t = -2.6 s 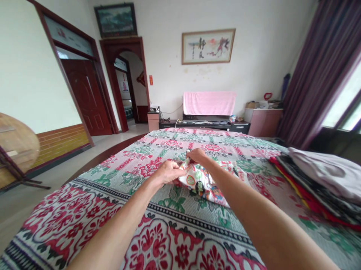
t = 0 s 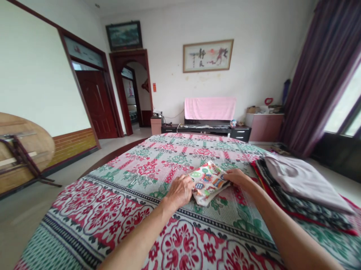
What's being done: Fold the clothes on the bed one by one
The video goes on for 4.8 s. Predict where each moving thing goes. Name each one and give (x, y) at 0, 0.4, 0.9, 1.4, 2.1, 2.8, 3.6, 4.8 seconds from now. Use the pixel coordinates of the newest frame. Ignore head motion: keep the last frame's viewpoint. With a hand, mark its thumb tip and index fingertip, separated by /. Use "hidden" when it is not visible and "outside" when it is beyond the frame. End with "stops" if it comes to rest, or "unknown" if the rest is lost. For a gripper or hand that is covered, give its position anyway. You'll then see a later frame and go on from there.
white T-shirt with colorful prints: (208, 182) (198, 180) (197, 182) (198, 181) (197, 181) (199, 182) (204, 194) (205, 190)
left hand: (191, 188)/(194, 190) (176, 184)/(180, 185) (174, 184)/(181, 182) (177, 180)/(176, 186) (180, 184)/(178, 185) (176, 189)/(185, 188) (182, 176)/(182, 181) (186, 183)/(179, 168)
right hand: (224, 177)/(224, 180) (219, 187)/(221, 189) (224, 182)/(223, 184) (225, 183)/(223, 184) (220, 183)/(221, 179) (226, 191)/(215, 184) (225, 174)/(221, 182) (225, 182)/(225, 182)

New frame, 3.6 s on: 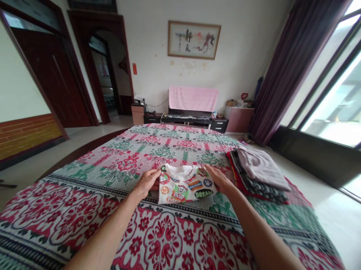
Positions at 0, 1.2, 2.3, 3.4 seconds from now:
left hand: (165, 170)/(164, 174) (168, 176)/(162, 161) (172, 196)/(177, 192) (169, 182)/(168, 183)
right hand: (204, 166)/(201, 172) (204, 173)/(204, 173) (201, 160)/(201, 153) (206, 180)/(211, 186)

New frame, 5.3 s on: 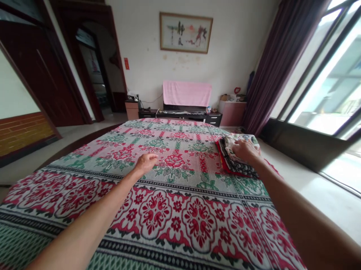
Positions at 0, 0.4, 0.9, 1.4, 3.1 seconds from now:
white T-shirt with colorful prints: (241, 143) (238, 149) stops
left hand: (156, 160)/(158, 158) (145, 170)/(150, 170) (145, 175)/(149, 174) (144, 176)/(148, 172) (101, 155)/(95, 152)
right hand: (233, 145)/(232, 144) (188, 168)/(185, 166) (185, 173)/(181, 171) (186, 175)/(182, 174) (172, 160)/(177, 153)

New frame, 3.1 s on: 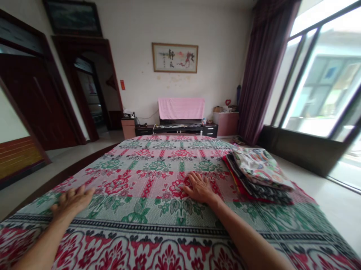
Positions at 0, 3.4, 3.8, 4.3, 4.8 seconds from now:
left hand: (95, 189)/(87, 185) (112, 194)/(104, 195) (111, 197)/(106, 194) unknown
right hand: (182, 187)/(185, 177) (201, 186)/(200, 182) (209, 189)/(205, 190) (255, 156)/(253, 150) unknown

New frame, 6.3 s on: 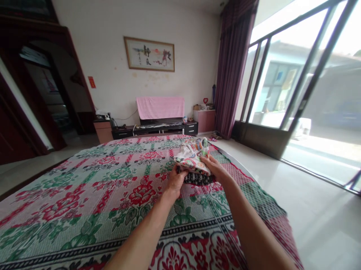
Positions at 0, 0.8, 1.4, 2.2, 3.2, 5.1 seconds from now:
white T-shirt with colorful prints: (192, 156) (153, 164) (149, 169) (154, 173) (153, 172) (151, 176)
stack of folded clothes: (196, 175) (148, 187) (141, 197) stops
left hand: (189, 170)/(186, 163) (143, 183)/(145, 180) (135, 177)/(137, 176) (140, 182)/(143, 174) (141, 180)/(143, 175) (129, 185)/(135, 185)
right hand: (200, 158)/(199, 157) (158, 184)/(155, 173) (152, 195)/(143, 193) (156, 170)/(155, 171) (159, 160)/(156, 161) unknown

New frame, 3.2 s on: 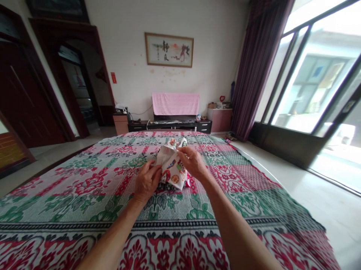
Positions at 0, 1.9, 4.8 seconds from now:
left hand: (159, 170)/(161, 166) (149, 173)/(154, 174) unknown

